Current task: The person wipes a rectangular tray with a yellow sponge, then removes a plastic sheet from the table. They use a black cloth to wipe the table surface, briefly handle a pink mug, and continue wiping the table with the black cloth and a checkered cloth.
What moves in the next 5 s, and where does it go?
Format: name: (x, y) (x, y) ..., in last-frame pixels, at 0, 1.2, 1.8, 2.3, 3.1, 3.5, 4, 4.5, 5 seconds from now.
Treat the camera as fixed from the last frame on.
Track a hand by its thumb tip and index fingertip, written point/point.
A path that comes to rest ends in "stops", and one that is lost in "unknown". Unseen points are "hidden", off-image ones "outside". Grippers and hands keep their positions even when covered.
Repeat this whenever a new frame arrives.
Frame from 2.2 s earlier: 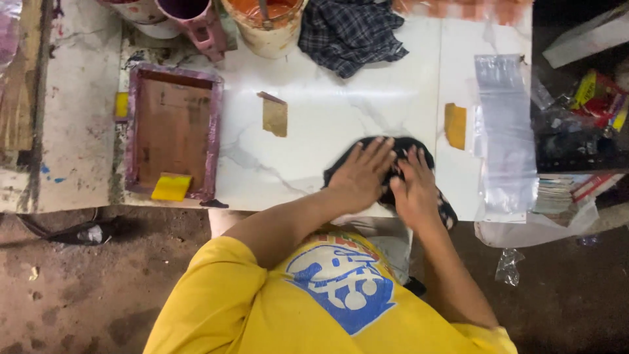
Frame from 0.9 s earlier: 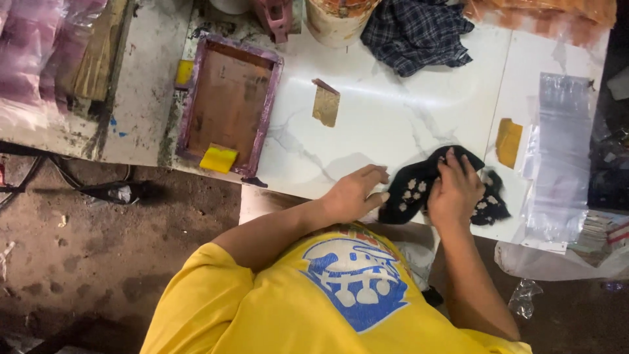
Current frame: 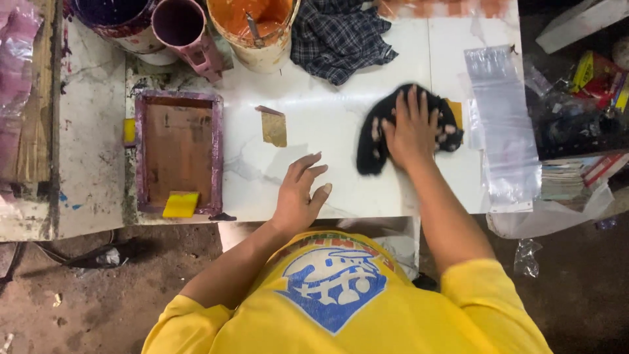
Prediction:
black floral cloth: (405, 128) (374, 152) (348, 157) (380, 162) (316, 174) (315, 175) (298, 144) (331, 89) (350, 81)
dark checkered cloth: (339, 41) (339, 41) (339, 41) (339, 41) (336, 44) (349, 82) (374, 87) (410, 142) (356, 175)
left hand: (327, 186)/(324, 169) (371, 171)/(363, 133) (331, 119)/(335, 120) (372, 142)/(374, 134) (315, 172)/(307, 133) (325, 197)/(315, 159) (288, 149)/(283, 139) (319, 92)/(313, 86) (343, 91)/(339, 75)
right hand: (381, 124)/(395, 99) (397, 155)/(370, 144) (391, 161)/(378, 149) (385, 135)/(388, 152) (317, 68)/(322, 27) (328, 125)/(342, 104) (345, 110)/(356, 79) (380, 168)/(390, 140) (336, 206)/(337, 177)

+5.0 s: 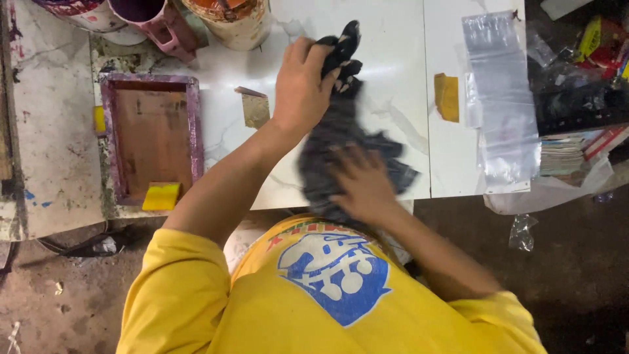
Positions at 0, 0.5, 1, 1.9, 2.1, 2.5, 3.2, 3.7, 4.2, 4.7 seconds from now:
black floral cloth: (340, 61) (264, 155) (273, 153) (339, 117) (382, 113) (324, 125) (318, 71) (310, 16) (314, 26) (314, 26)
dark checkered cloth: (349, 162) (360, 99) (437, 120) (486, 211) (518, 193) (394, 63) (387, 17) (476, 93) (438, 137) (426, 111)
left hand: (332, 72)/(327, 54) (262, 166)/(249, 151) (261, 160)/(253, 151) (336, 129)/(330, 115) (373, 129)/(370, 108) (314, 133)/(307, 122) (320, 90)/(317, 72) (343, 68)/(331, 7) (360, 131)/(355, 94) (360, 130)/(353, 100)
right hand: (329, 195)/(330, 165) (332, 127)/(339, 95) (400, 131)/(422, 104) (494, 216)/(493, 203) (513, 207)/(516, 189) (404, 71)/(420, 53) (410, 26)/(406, 22) (494, 116)/(505, 85) (403, 144)/(424, 125) (393, 104)/(413, 95)

